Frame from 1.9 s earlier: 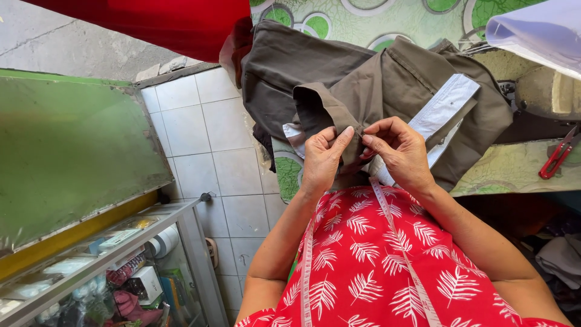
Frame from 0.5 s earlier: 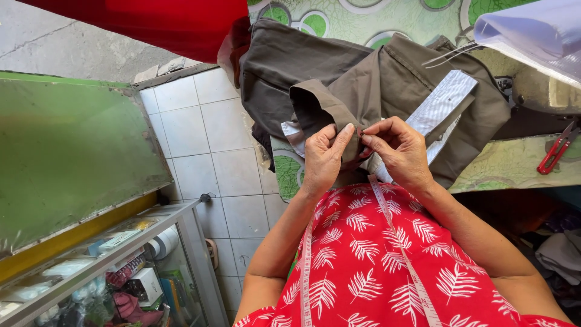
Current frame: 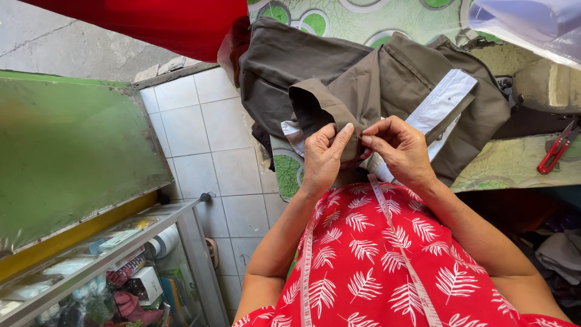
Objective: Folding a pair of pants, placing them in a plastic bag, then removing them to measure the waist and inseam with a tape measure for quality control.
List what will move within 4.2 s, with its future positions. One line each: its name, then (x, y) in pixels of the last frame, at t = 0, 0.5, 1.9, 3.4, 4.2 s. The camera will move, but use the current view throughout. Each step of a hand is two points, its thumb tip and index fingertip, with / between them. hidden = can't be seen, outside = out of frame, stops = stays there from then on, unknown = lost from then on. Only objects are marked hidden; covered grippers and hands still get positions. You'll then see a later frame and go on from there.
left hand: (344, 130)/(348, 137) (342, 131)/(347, 134) (360, 152)/(358, 124) (359, 155)/(358, 122) (360, 156)/(359, 117)

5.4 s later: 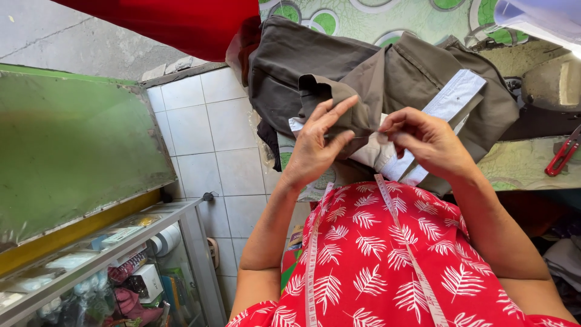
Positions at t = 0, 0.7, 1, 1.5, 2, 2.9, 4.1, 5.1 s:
left hand: (352, 135)/(353, 98) (360, 115)/(367, 114) (373, 111)/(373, 111) (368, 111)/(366, 113) (367, 118)/(368, 121) (360, 126)/(364, 128) (353, 126)/(353, 130) (321, 114)/(306, 102)
right hand: (389, 135)/(384, 126) (376, 121)/(377, 122) (380, 124)/(382, 126) (376, 120)/(378, 120) (380, 113)/(385, 112) (377, 132)/(376, 130) (365, 133)/(360, 132) (364, 104)/(368, 101)

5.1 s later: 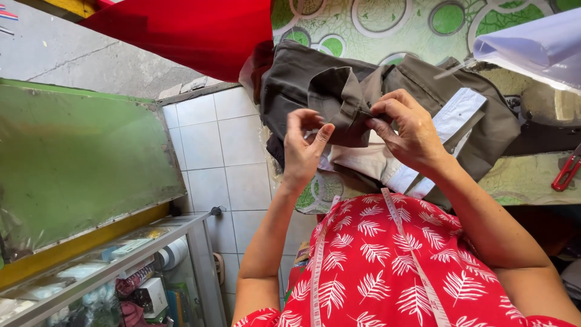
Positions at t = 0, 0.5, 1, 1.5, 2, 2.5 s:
olive-brown pants: (387, 109) (379, 111) (388, 115) (382, 117) (378, 119) (375, 119)
left hand: (329, 125)/(315, 114) (329, 94)/(335, 80) (336, 115)/(336, 93) (354, 133)/(331, 101) (363, 127)/(352, 100) (359, 128)/(353, 101)
right hand: (369, 117)/(373, 113) (375, 110)/(389, 77) (403, 127)/(400, 124) (378, 121)/(379, 101) (371, 116)/(373, 110) (368, 120)/(370, 116)

